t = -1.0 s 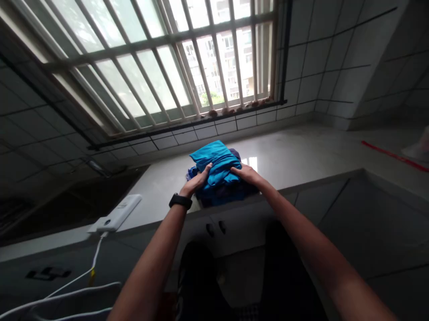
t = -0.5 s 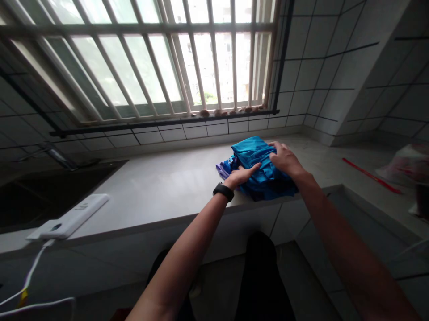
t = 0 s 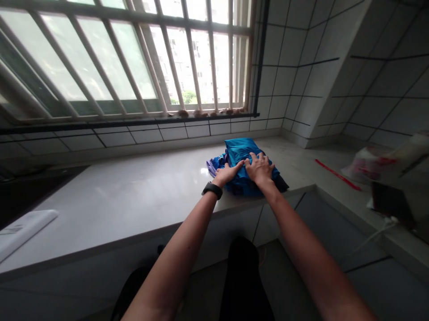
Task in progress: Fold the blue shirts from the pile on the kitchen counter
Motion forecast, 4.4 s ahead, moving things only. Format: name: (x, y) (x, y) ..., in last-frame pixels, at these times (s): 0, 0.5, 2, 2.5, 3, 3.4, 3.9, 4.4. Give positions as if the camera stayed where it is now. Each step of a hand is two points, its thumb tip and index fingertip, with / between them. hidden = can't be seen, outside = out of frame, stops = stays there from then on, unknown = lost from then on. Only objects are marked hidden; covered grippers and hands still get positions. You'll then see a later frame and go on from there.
pile of blue and dark shirts: (247, 177) (244, 177) (235, 181) stops
teal shirt: (244, 159) (244, 157) (250, 157) (186, 136) (225, 152) (250, 162) stops
right hand: (248, 159)/(251, 154) (249, 158)/(251, 155) (253, 136)/(253, 137) (202, 43)/(203, 49) unknown

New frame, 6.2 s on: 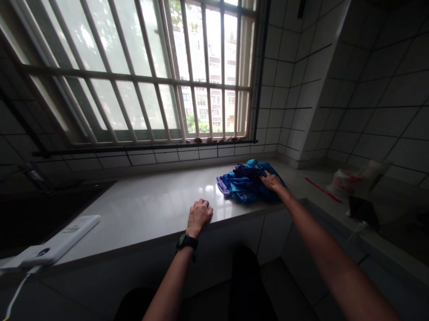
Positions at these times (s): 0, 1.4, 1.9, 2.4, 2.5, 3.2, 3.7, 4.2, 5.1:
pile of blue and dark shirts: (251, 185) (263, 178) (265, 183) (270, 180) (267, 182) (259, 179) stops
teal shirt: (264, 172) (266, 174) (258, 178) (254, 189) (253, 190) (250, 180) stops
blue marathon shirt with white lettering: (240, 187) hidden (234, 145) (269, 169) stops
lavender and blue bundle of shirts: (225, 185) hidden (216, 132) (255, 166) stops
right hand: (260, 175)/(264, 172) (255, 178)/(259, 171) (246, 188)/(243, 182) (244, 188)/(240, 183) (244, 187)/(240, 181) (255, 190)/(255, 180) (256, 188)/(258, 183) (264, 178)/(271, 174) (265, 179)/(271, 175)

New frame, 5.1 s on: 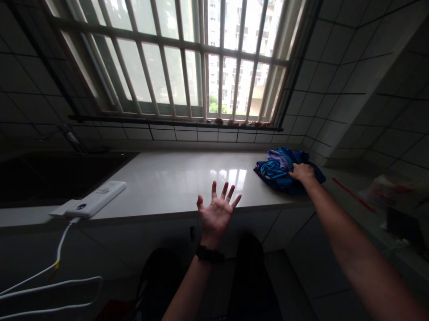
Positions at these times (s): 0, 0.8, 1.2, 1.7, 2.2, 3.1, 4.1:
blue marathon shirt with white lettering: (299, 162) (299, 163) (298, 161) (286, 164) (275, 138) (215, 179) (214, 182)
left hand: (218, 191)/(219, 178) (209, 187)/(209, 186) (207, 186)/(206, 187) (209, 188)/(206, 189) (207, 187)/(204, 186) (208, 189)/(209, 189) (210, 190)/(211, 194)
right hand: (287, 172)/(294, 169) (299, 165)/(304, 164) (301, 155)/(302, 155) (300, 166)/(306, 166) (276, 100)/(270, 105) (227, 184)/(227, 182) (228, 184)/(230, 181)

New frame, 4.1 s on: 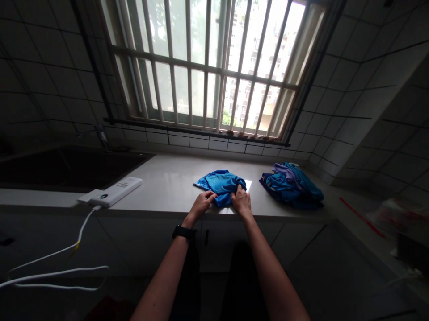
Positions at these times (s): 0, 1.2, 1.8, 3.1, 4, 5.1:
blue marathon shirt with white lettering: (222, 186) (222, 186) (222, 187) (221, 187) (221, 186) (256, 162)
left hand: (217, 195)/(217, 199) (217, 195)/(217, 199) (217, 195)/(217, 199) (217, 195)/(217, 199) (217, 195)/(217, 199) (218, 196)/(212, 192)
right hand: (234, 192)/(236, 189) (234, 192)/(236, 189) (234, 192)/(236, 189) (234, 192)/(237, 189) (234, 192)/(237, 188) (266, 127)/(260, 124)

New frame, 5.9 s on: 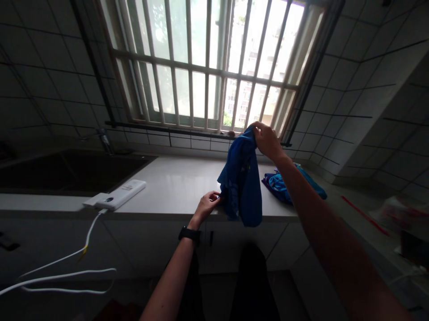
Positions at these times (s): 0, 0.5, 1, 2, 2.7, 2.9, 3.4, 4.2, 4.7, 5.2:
blue marathon shirt with white lettering: (241, 178) (241, 171) (243, 185) (245, 208) (245, 208) (248, 210) (250, 196) (238, 204) (219, 207) (225, 218)
right hand: (245, 130)/(242, 133) (265, 101)/(259, 106) (254, 144)/(257, 141) (254, 182)/(254, 181) (239, 196)/(243, 187) (232, 207)/(233, 203) (266, 156)/(265, 160) (249, 199)/(246, 200) (285, 151)/(283, 158) (233, 159)/(232, 167)

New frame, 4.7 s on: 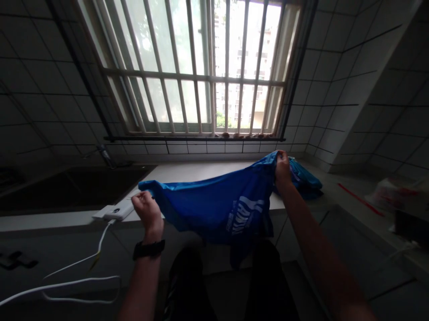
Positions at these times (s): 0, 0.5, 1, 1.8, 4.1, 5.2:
blue marathon shirt with white lettering: (218, 207) (223, 216) (216, 226) (237, 209) (219, 209) (219, 210)
left hand: (149, 190)/(147, 192) (224, 179)/(220, 187) (216, 174)/(212, 173) (222, 191)/(220, 187) (209, 194)/(208, 189) (210, 194)/(208, 189)
right hand: (274, 147)/(273, 154) (225, 161)/(226, 168) (225, 189)/(221, 198) (243, 159)/(241, 172) unknown

